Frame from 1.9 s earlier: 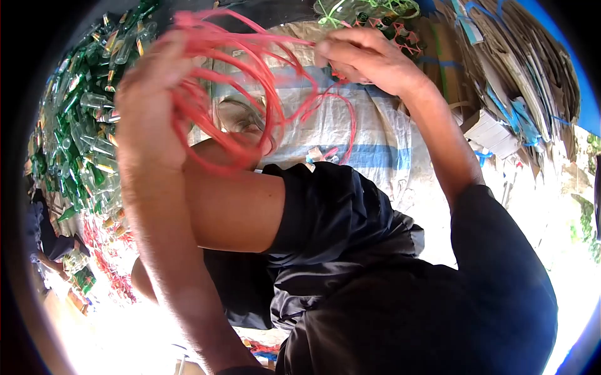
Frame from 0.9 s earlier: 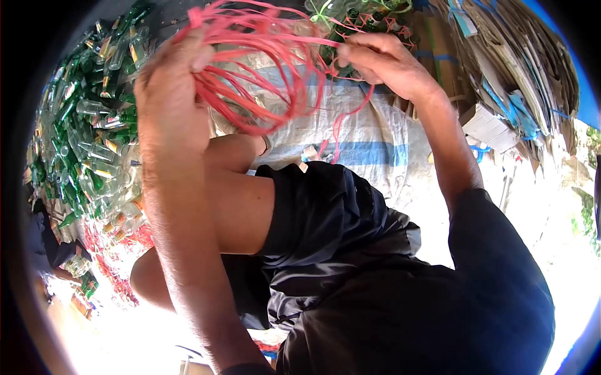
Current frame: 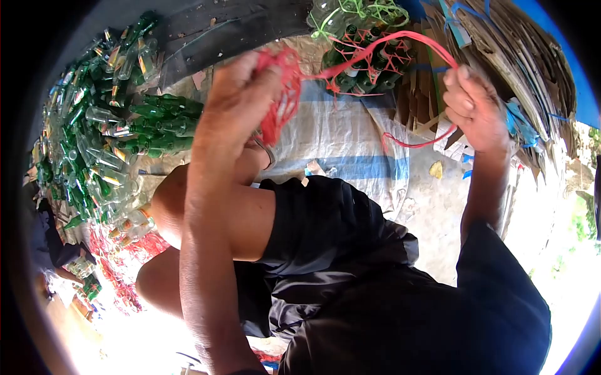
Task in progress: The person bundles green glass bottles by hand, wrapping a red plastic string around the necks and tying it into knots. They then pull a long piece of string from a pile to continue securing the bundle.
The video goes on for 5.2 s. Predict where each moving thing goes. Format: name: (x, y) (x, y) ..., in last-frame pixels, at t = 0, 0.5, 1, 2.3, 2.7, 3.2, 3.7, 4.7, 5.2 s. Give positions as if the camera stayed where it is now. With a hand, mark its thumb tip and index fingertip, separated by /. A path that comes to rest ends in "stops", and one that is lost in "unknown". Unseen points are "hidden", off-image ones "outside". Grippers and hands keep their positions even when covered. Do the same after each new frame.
red plastic string: (284, 84) (300, 105) (326, 73) (148, 158) (169, 101) (182, 79) (232, 118) (245, 116) (251, 119)
left hand: (280, 67)/(282, 74) (256, 65)/(248, 57) (331, 86)/(330, 108) (78, 141)/(97, 146) (73, 152)/(81, 150) (113, 156)/(117, 155) (143, 154)/(147, 154) (170, 161)/(177, 161) (201, 142)/(205, 140)
right hand: (464, 72)/(450, 79) (452, 61)/(432, 70) (383, 8)/(365, 9) (141, 131)/(142, 136) (142, 76)/(152, 81) (129, 83)/(137, 80) (151, 97)/(157, 96) (188, 88)/(191, 90) (207, 98)/(212, 98)

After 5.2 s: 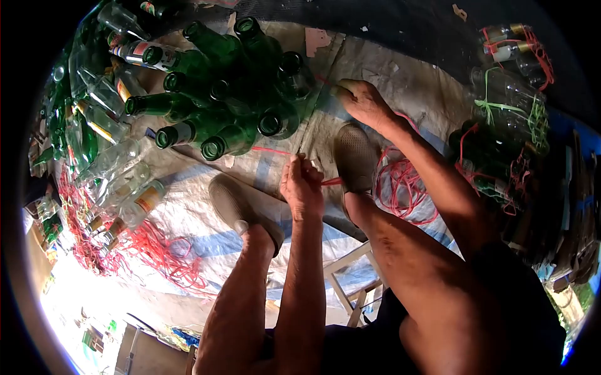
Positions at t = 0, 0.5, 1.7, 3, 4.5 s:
left hand: (293, 155)/(301, 155) (324, 114)/(331, 114) (321, 101)/(328, 101) (322, 98)/(324, 104) (324, 91)/(328, 98)
right hand: (336, 91)/(341, 94) (355, 96)/(358, 103) (350, 120)/(353, 127) (345, 78)/(342, 83) (325, 86)/(323, 91)

